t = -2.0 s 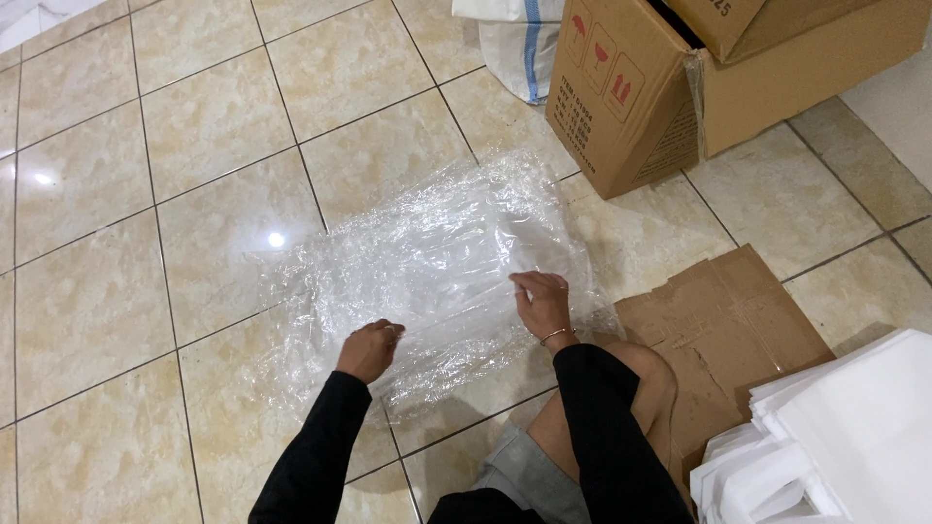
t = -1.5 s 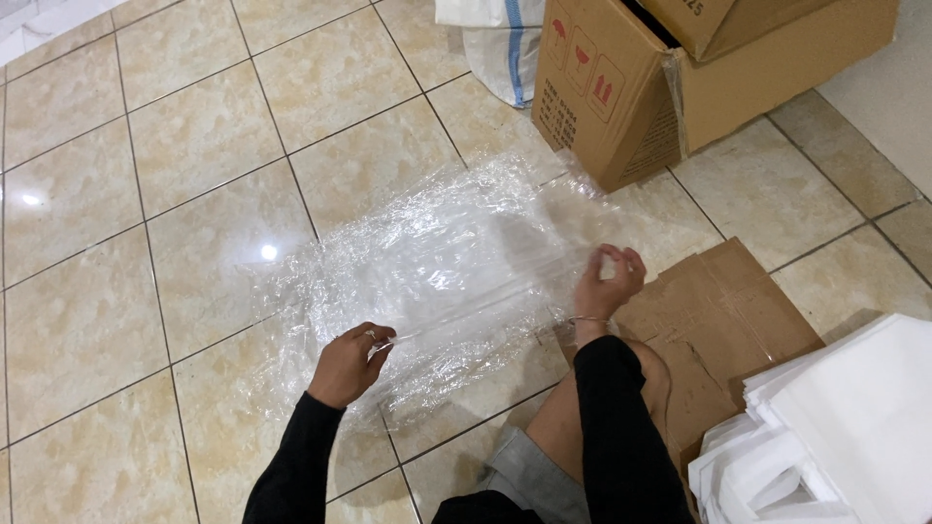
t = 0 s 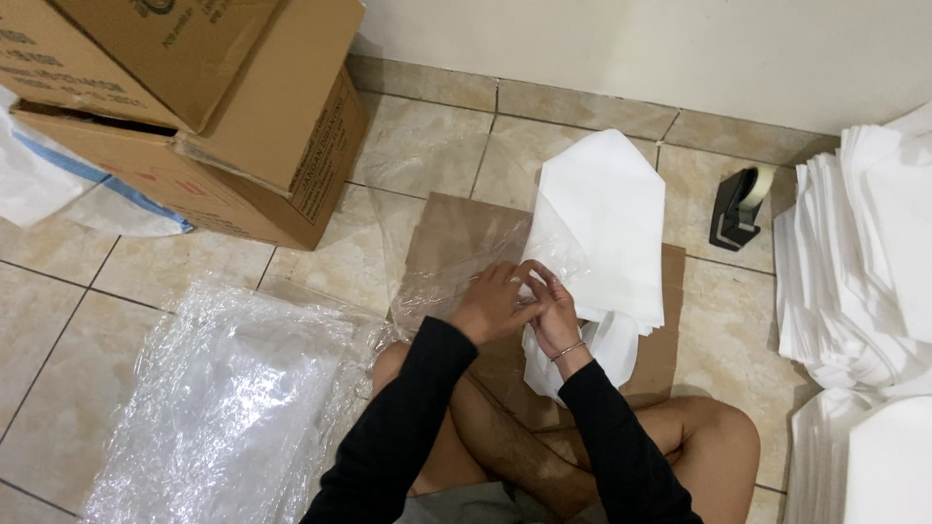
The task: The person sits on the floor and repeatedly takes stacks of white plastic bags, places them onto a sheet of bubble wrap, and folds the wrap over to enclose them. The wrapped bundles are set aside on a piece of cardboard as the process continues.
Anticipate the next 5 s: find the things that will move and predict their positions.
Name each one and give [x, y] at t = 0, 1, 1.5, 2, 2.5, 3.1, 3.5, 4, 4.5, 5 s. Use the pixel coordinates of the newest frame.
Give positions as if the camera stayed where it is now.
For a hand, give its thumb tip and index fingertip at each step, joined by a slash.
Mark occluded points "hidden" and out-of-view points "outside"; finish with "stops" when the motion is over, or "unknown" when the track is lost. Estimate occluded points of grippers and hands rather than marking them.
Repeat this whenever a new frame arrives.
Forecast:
clear plastic bag: [444, 226] [503, 235] [513, 232] [513, 201] [487, 156] [447, 206] [453, 197] [451, 204] [474, 201] [440, 193]
left hand: [540, 309]/[533, 266] [506, 221]/[484, 231] [533, 302]/[536, 301] [522, 314]/[532, 303] [530, 309]/[543, 297] [489, 284]/[500, 276] [472, 284]/[484, 272] [455, 283]/[465, 267] [439, 256]/[462, 241] [447, 265]/[456, 254]
right hand: [534, 282]/[535, 262] [549, 313]/[567, 309] [496, 235]/[509, 179] [490, 273]/[506, 225] [462, 194]/[489, 144] [474, 260]/[463, 201] [456, 227]/[493, 179] [448, 193]/[471, 181] [457, 164]/[480, 160] [438, 212]/[434, 210]

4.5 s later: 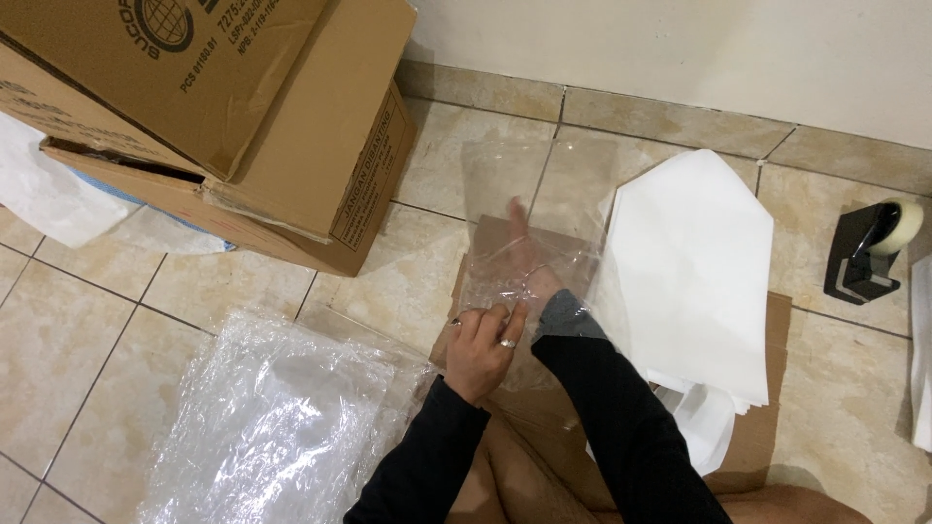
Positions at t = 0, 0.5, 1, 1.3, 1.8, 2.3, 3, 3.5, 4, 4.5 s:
clear plastic bag: [536, 240] [496, 228] [497, 232] [501, 231] [500, 251] [499, 248] [504, 258] stops
white tote bag: [690, 277] [690, 277] [690, 277] [690, 277] [690, 277] [690, 277] [691, 269] [709, 282] [724, 314] [723, 333]
left hand: [497, 321]/[526, 306] [503, 322]/[515, 312] [499, 319]/[506, 309] [493, 328]/[497, 310] [453, 320]/[461, 301] [459, 352]/[457, 318] [657, 380]/[625, 339] [647, 373]/[616, 339] [669, 404]/[641, 333] [656, 422]/[646, 347]
right hand: [518, 194]/[543, 186] [493, 249]/[488, 243] [497, 311]/[510, 280] [497, 348]/[512, 320] [538, 325]/[551, 283] [624, 363]/[613, 345] [730, 355]/[749, 361] [809, 351]/[807, 347] [764, 472]/[820, 382] [835, 459]/[821, 412]

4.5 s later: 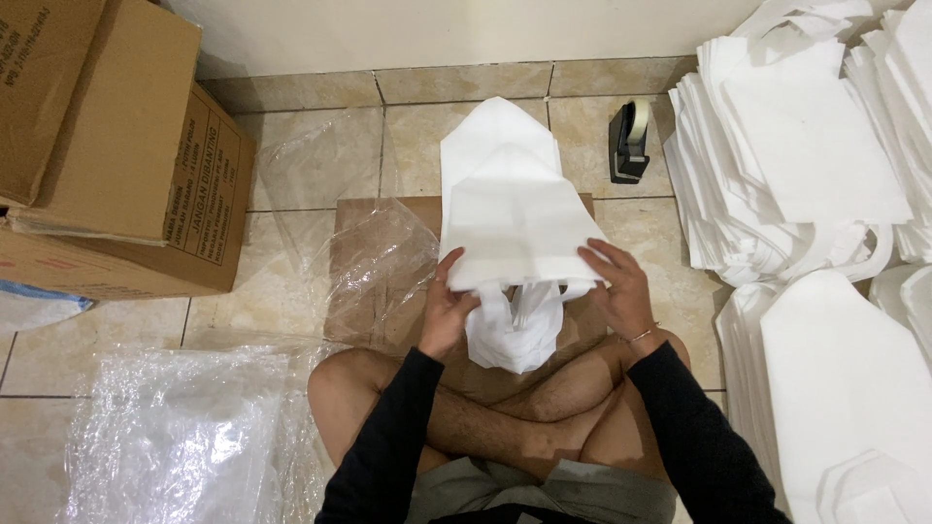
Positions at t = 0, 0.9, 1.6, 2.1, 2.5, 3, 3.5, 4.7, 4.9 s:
clear plastic bag: [347, 226] [347, 226] [347, 226] [347, 226] [347, 226] [348, 207] [342, 197] [330, 202] [339, 205]
white tote bag: [517, 221] [520, 227] [541, 256] [532, 256] [545, 276] [486, 374] [428, 310] [346, 200] [351, 210]
left hand: [480, 298]/[458, 246] [503, 276]/[487, 255] [535, 310]/[488, 297] [520, 322]/[475, 293] [449, 319]/[438, 294] [354, 288]/[365, 262] [360, 276]/[371, 262] [350, 293]/[349, 299] [371, 304]/[372, 299]
right hand: [599, 277]/[577, 247] [559, 317]/[552, 263] [545, 316]/[568, 312] [594, 307]/[577, 310] [610, 317]/[596, 313] [579, 404]/[566, 390] [485, 351]/[485, 335] [376, 273]/[370, 286] [392, 311]/[389, 306]

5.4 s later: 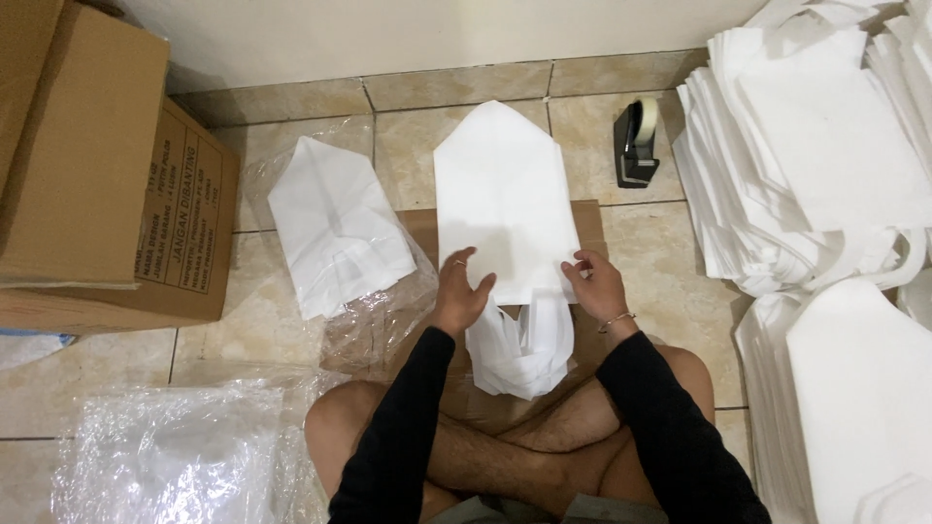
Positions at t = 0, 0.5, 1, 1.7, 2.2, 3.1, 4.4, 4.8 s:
white tote bag: [505, 207] [504, 205] [502, 202] [540, 198] [535, 223] [516, 236] stops
left hand: [491, 276]/[472, 251] [475, 268]/[452, 250] [466, 264]/[454, 241] [548, 302]/[550, 288] [502, 300]/[471, 281] [489, 295]/[474, 283] [508, 303]/[491, 291] [500, 303]/[497, 302]
right hand: [561, 266]/[572, 258] [562, 267]/[574, 261] [555, 265]/[579, 238] [578, 226]/[586, 214] [571, 293]/[577, 284] [558, 306]/[571, 300] [573, 291]/[562, 290] [569, 296]/[569, 288]

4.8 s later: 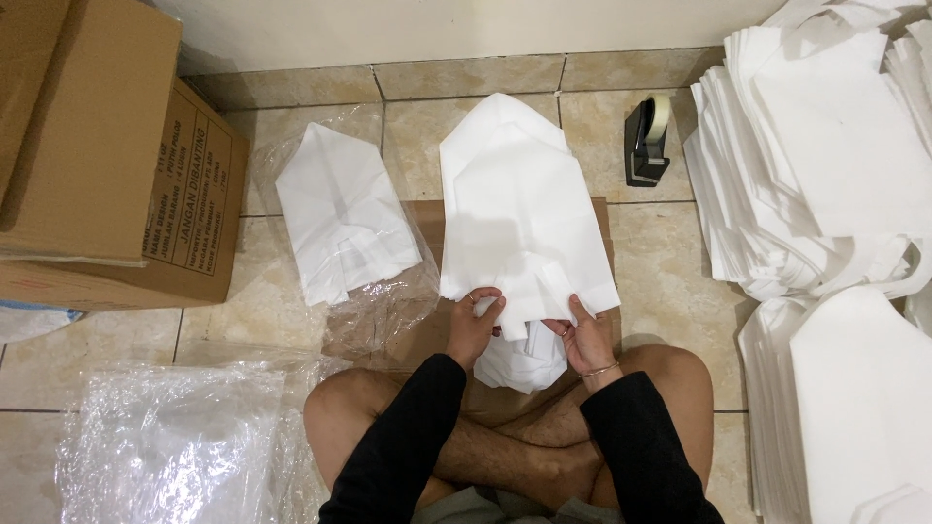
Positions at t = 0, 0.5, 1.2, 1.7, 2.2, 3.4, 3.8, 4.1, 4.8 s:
clear plastic bag: [348, 227] [348, 227] [329, 223] [339, 219] [338, 224] stops
white tote bag: [527, 233] [524, 242] [490, 380] [468, 396] [391, 330] [393, 334] [355, 259] [346, 222] [349, 216]
left hand: [503, 298]/[500, 297] [499, 308]/[496, 301] [352, 336]/[345, 302] [345, 297]/[348, 288] [346, 298]/[355, 298] [356, 302]/[353, 306] [353, 302]/[351, 311] [357, 309]/[357, 312] [370, 316]/[368, 319]
right hand: [573, 294]/[573, 286] [568, 298]/[552, 293] [596, 420]/[577, 406] [568, 458]/[564, 441] [461, 380]/[459, 361] [454, 383]/[448, 365] [403, 291]/[394, 295] [389, 260]/[395, 263] [389, 246]/[416, 253]

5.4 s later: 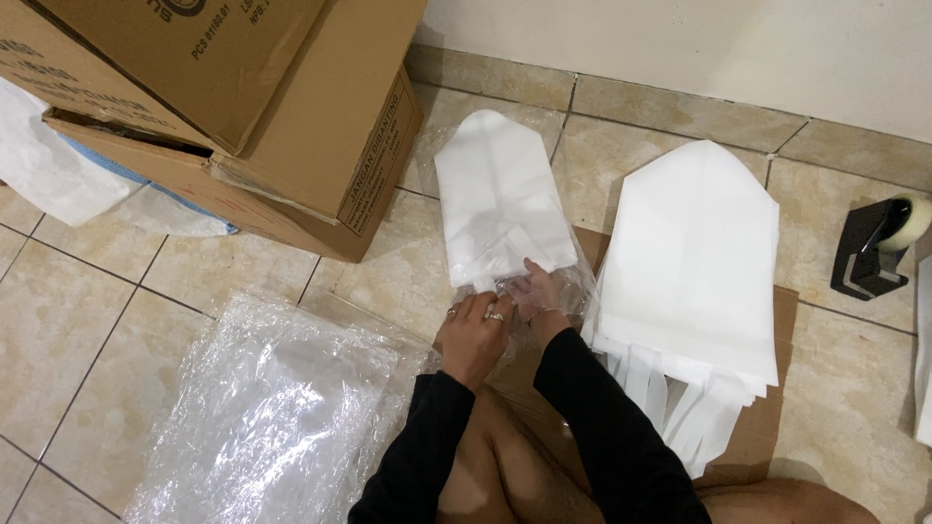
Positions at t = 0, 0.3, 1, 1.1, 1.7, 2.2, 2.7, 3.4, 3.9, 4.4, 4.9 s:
clear plastic bag: [508, 226] [509, 221] [511, 225] [512, 225] [510, 226] [510, 228] [515, 236] [537, 248] stops
white tote bag: [690, 263] [690, 263] [690, 263] [690, 263] [690, 263] [690, 263] [690, 263] [698, 263] [696, 263] [721, 280] [762, 262]
left hand: [505, 311]/[507, 304] [515, 326]/[516, 325] [516, 333]/[519, 330] [517, 336]/[517, 334] [518, 337]/[521, 332] [518, 339]/[518, 335] [533, 353]/[539, 340] [652, 374]/[640, 344] [646, 376]/[640, 348] [701, 406]/[689, 357] [793, 377]/[761, 299]
right hand: [535, 267]/[526, 271] [524, 258]/[539, 266] [537, 268]/[537, 274] [538, 272]/[542, 276] [540, 277]/[544, 275] [538, 276]/[540, 278] [594, 383]/[580, 372] [745, 367]/[769, 363] [761, 367]/[769, 366] [816, 363]/[816, 354] [788, 381]/[791, 350]

